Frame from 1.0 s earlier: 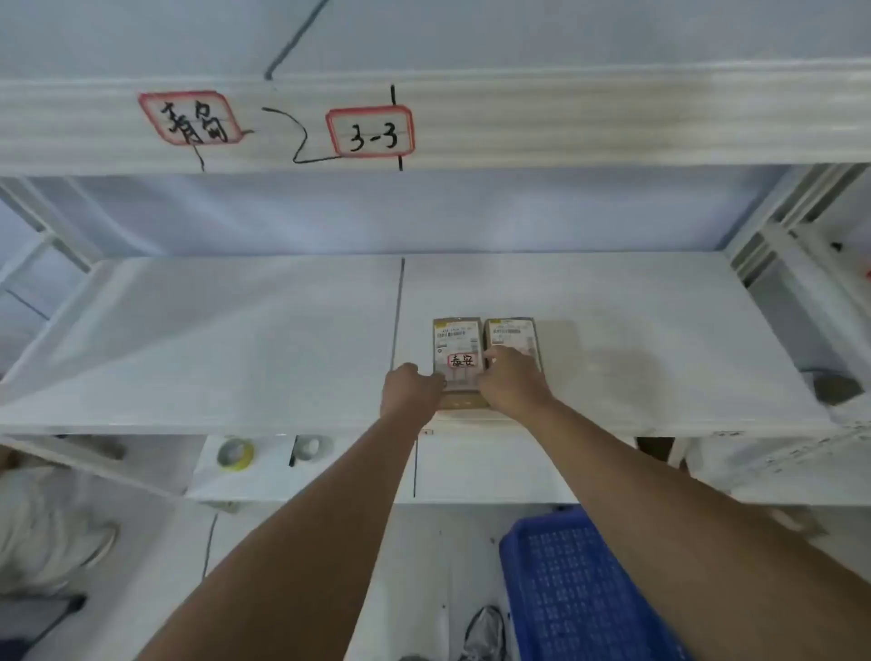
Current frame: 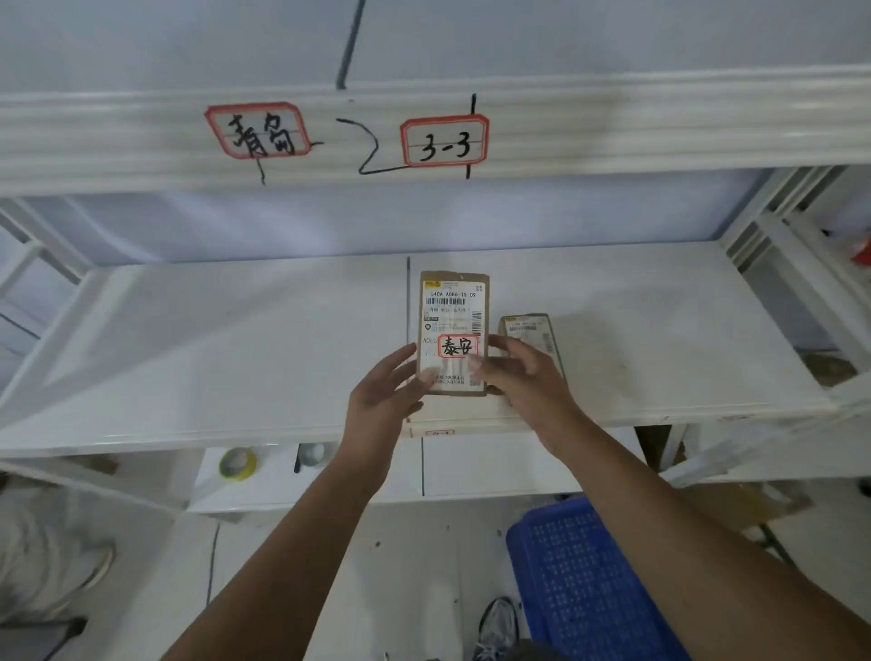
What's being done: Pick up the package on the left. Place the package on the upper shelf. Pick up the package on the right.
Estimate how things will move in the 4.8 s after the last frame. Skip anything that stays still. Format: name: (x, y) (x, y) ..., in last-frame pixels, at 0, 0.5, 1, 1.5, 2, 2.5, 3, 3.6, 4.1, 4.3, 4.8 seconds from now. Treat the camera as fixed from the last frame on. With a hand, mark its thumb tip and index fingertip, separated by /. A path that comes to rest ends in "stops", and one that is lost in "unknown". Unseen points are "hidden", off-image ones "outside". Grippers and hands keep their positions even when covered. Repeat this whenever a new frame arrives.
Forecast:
cardboard package labeled 泰安: (453, 333) (383, 375) (210, 392) outside outside outside outside outside stops
left hand: (435, 372)/(421, 346) (366, 429)/(357, 373) (218, 459)/(204, 404) outside outside outside outside outside (50, 351)/(55, 320) (280, 377)/(285, 358) (506, 398)/(507, 389)
right hand: (469, 361)/(473, 344) (416, 399)/(428, 363) (274, 422)/(299, 353) outside outside outside outside outside (104, 360)/(107, 275) (352, 395)/(357, 336) (589, 390)/(587, 368)

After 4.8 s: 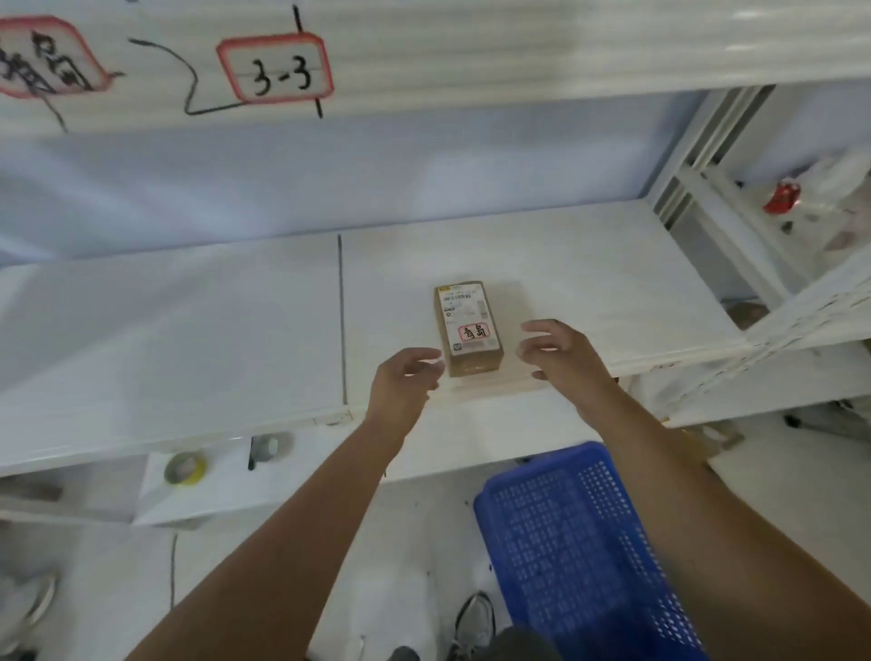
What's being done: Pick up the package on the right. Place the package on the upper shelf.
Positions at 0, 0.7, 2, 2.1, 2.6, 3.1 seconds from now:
cardboard package labeled 青岛: (468, 327) (447, 315) (63, 254) outside outside outside
left hand: (438, 368)/(440, 359) (440, 346)/(430, 331) outside outside outside outside
right hand: (520, 352)/(519, 330) (476, 347)/(478, 321) (64, 374)/(94, 173) outside outside outside

